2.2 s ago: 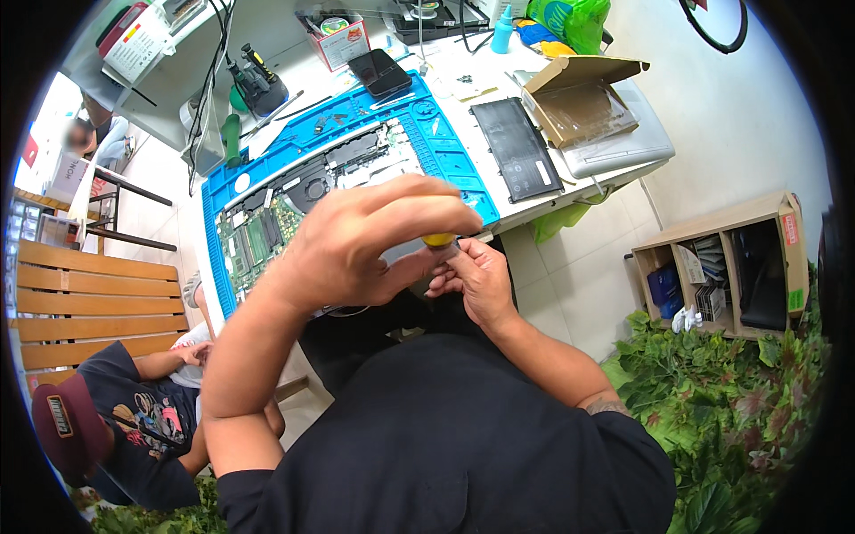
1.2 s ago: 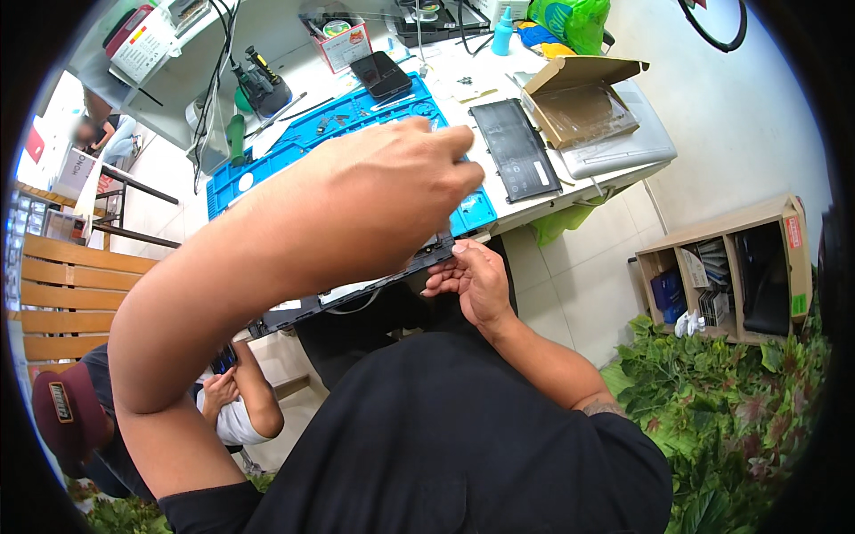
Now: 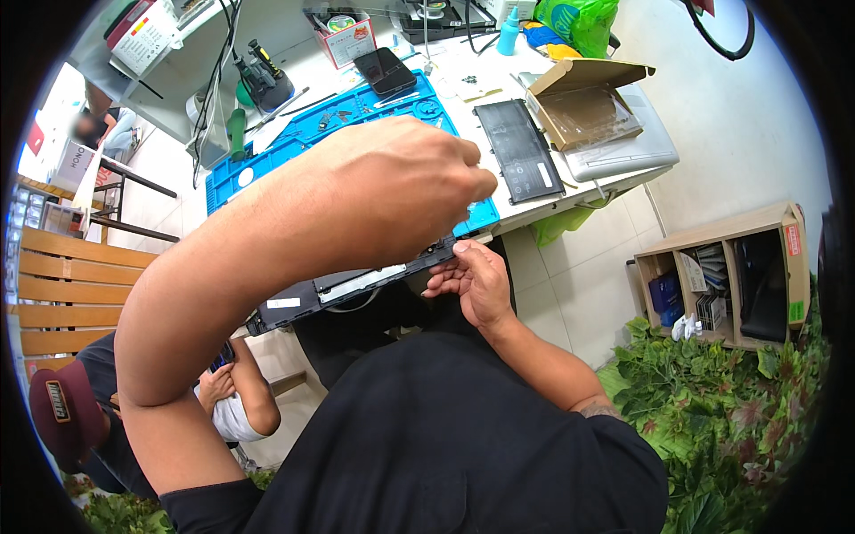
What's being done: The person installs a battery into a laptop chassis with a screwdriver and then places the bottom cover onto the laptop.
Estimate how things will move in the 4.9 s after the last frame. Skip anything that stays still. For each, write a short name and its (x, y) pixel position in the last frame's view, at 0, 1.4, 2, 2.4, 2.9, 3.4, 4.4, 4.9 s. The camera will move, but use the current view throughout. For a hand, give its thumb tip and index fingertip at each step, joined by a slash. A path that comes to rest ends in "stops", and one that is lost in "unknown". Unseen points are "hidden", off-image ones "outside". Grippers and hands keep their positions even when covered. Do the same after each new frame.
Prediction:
yellow and black screwdriver: hidden (505, 88) (482, 102) (462, 112) stops
green rubber air blower: (244, 93) (244, 93) (244, 93) (244, 93) (244, 93) (244, 93) (232, 86) (196, 137)
left hand: (447, 216)/(448, 189) (391, 283)/(385, 207) (232, 271)/(223, 250) (247, 287)/(226, 257) (239, 327)/(235, 314) (244, 112)/(240, 105) (245, 91)/(224, 81) (217, 136)/(194, 112)
right hand: (461, 242)/(446, 255) (498, 97)/(509, 81) (486, 119)/(490, 104) (440, 216)/(447, 188) (462, 275)/(453, 261) (459, 300)/(448, 293) (480, 291)/(474, 284) (476, 303)/(469, 298)

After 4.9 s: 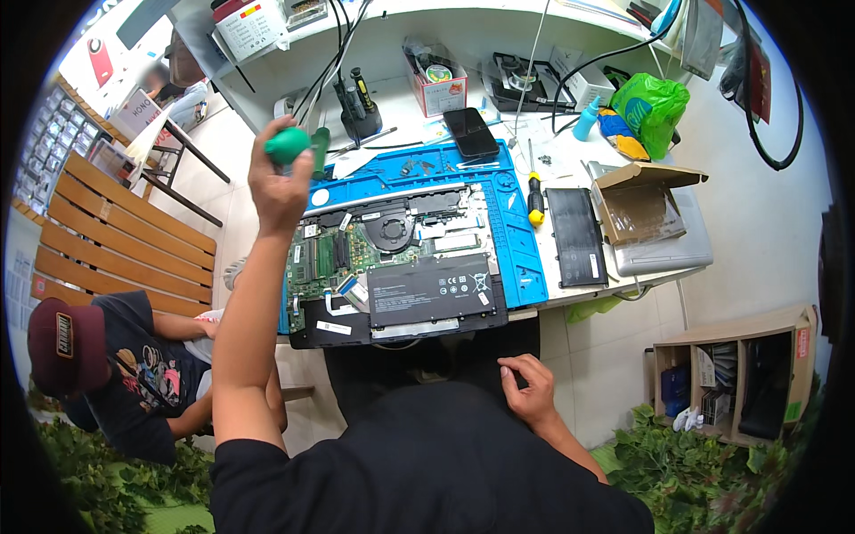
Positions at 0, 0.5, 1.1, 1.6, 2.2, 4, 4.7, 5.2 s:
green rubber air blower: (287, 146) (391, 158) (446, 136) (492, 216) (224, 305) (318, 168) (340, 220) (287, 312)
left hand: (306, 151)/(290, 121) (397, 125)/(395, 140) (461, 119)/(449, 131) (522, 194)/(511, 210) (246, 259)/(243, 282) (347, 146)/(334, 154) (384, 198)/(367, 194) (324, 284)/(324, 265)
right hand: (505, 367)/(501, 362) (472, 344)/(473, 339) (469, 344)/(471, 336) (474, 346)/(476, 339) (512, 328)/(506, 322) (440, 377)/(439, 361) (436, 368)/(430, 343) (408, 365)/(419, 373)

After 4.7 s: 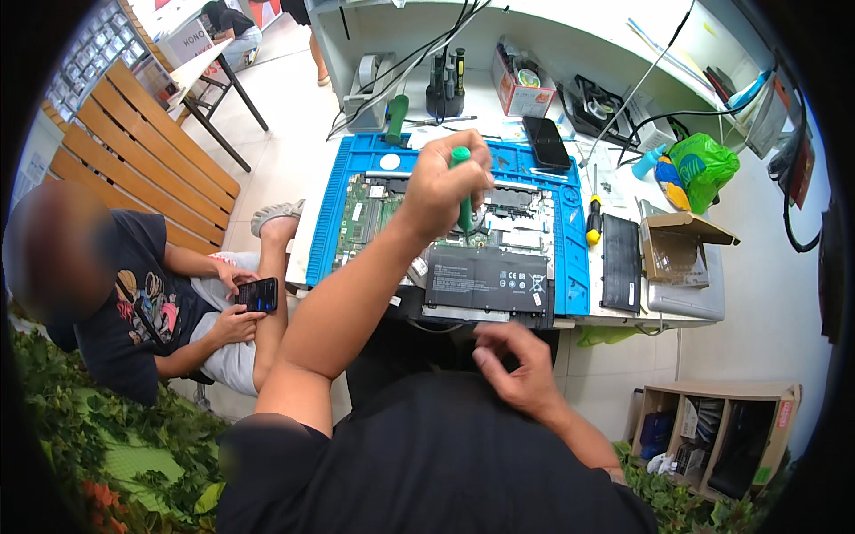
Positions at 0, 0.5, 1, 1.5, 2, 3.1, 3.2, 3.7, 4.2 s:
green rubber air blower: (462, 184) (407, 259) (304, 198) (328, 127) (380, 130) (420, 216) (363, 229) (294, 211) (374, 121)
left hand: (486, 178)/(468, 169) (416, 245)/(417, 226) (257, 168)/(305, 170) (309, 94)/(331, 100) (394, 98)/(389, 119) (458, 227)/(442, 228) (393, 214)/(376, 222) (309, 190)/(299, 205) (389, 100)/(381, 105)
right hand: (478, 357)/(479, 332) (456, 349)/(460, 359) (504, 353)/(516, 331) (504, 315)/(512, 291) (503, 310)/(514, 284) (491, 352)/(492, 337) (484, 352)/(482, 335) (498, 314)/(476, 327) (486, 316)/(466, 330)

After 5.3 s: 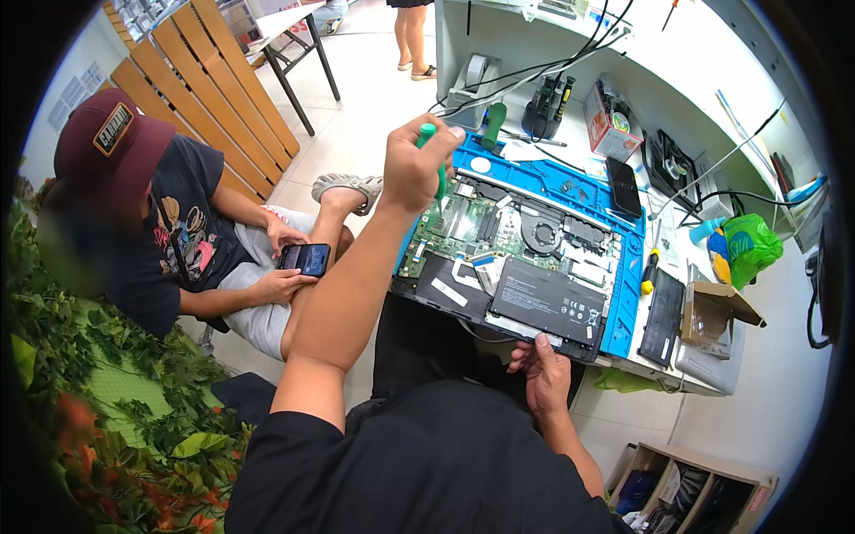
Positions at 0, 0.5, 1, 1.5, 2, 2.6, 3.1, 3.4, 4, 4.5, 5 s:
green rubber air blower: (434, 154) (431, 162) (431, 80) (458, 54) stops
left hand: (461, 133)/(449, 142) (454, 140)/(437, 156) (442, 77)/(428, 58) (461, 71)/(464, 49) (458, 63)/(469, 54) (444, 72)/(457, 62) (327, 193)/(320, 180) (381, 349)/(371, 338) (421, 319)/(417, 292) (416, 311)/(418, 288) (446, 414)/(477, 385)
right hand: (544, 336)/(520, 345) (543, 337)/(519, 347) (526, 368)/(527, 365) (537, 371)/(560, 351) (544, 363)/(556, 348) (546, 355)/(559, 339) (583, 362)/(573, 356) (574, 379)/(554, 380) (548, 349)/(561, 328) (548, 325)/(560, 306) (549, 324)/(562, 305)

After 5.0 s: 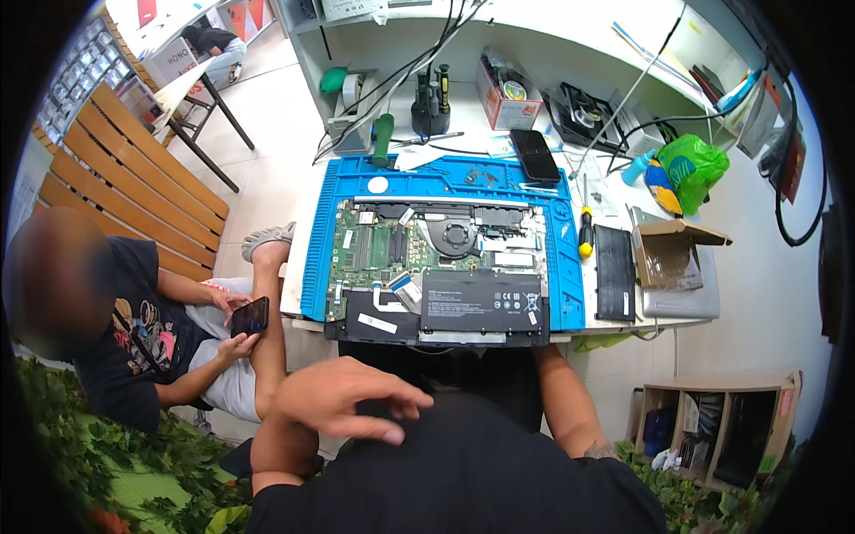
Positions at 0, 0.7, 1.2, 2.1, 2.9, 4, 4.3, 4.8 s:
left hand: (400, 443)/(424, 407) outside (390, 522)/outside outside (385, 369)/(350, 340) (362, 330)/(365, 316) (362, 337)/(360, 317) (306, 336)/(307, 314)
right hand: (509, 308)/(516, 286) (518, 332)/(528, 312) (520, 346)/(531, 329) (723, 513)/(736, 511) (496, 376)/(527, 340) (513, 311)/(525, 287) (511, 315)/(523, 292) (552, 358)/(535, 362)

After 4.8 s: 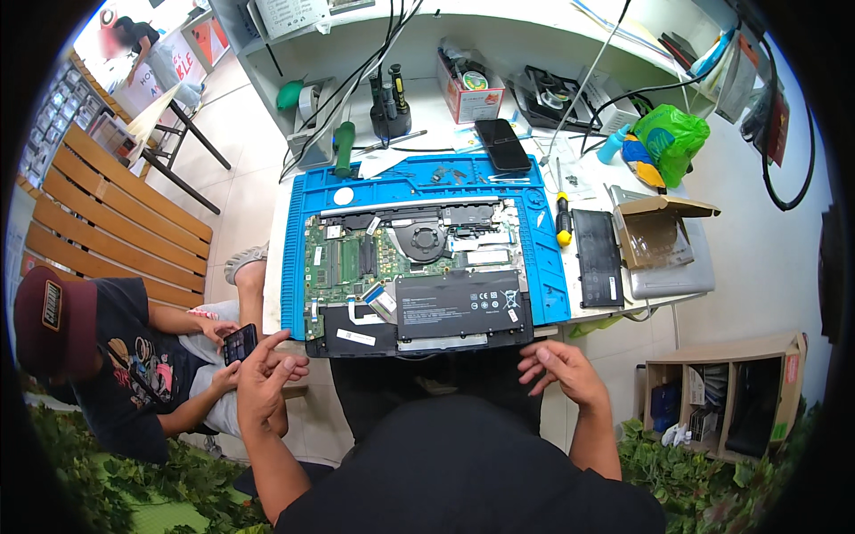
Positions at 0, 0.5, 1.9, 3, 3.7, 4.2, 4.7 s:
open laptop chassis with battery: (415, 276) (412, 276) (411, 309) (404, 278) (409, 276) (415, 281) (415, 283)
left hand: (290, 358)/(289, 335) (301, 348)/(295, 319) (372, 392)/(378, 394) (286, 342)/(286, 330) (297, 344)/(289, 321) (303, 351)/(295, 326) (281, 349)/(273, 326)
right hand: (539, 351)/(523, 356) (528, 334)/(518, 349) (501, 407)/(499, 410) (524, 330)/(514, 350) (518, 332)/(511, 352) (525, 338)/(517, 356) (534, 343)/(545, 354)

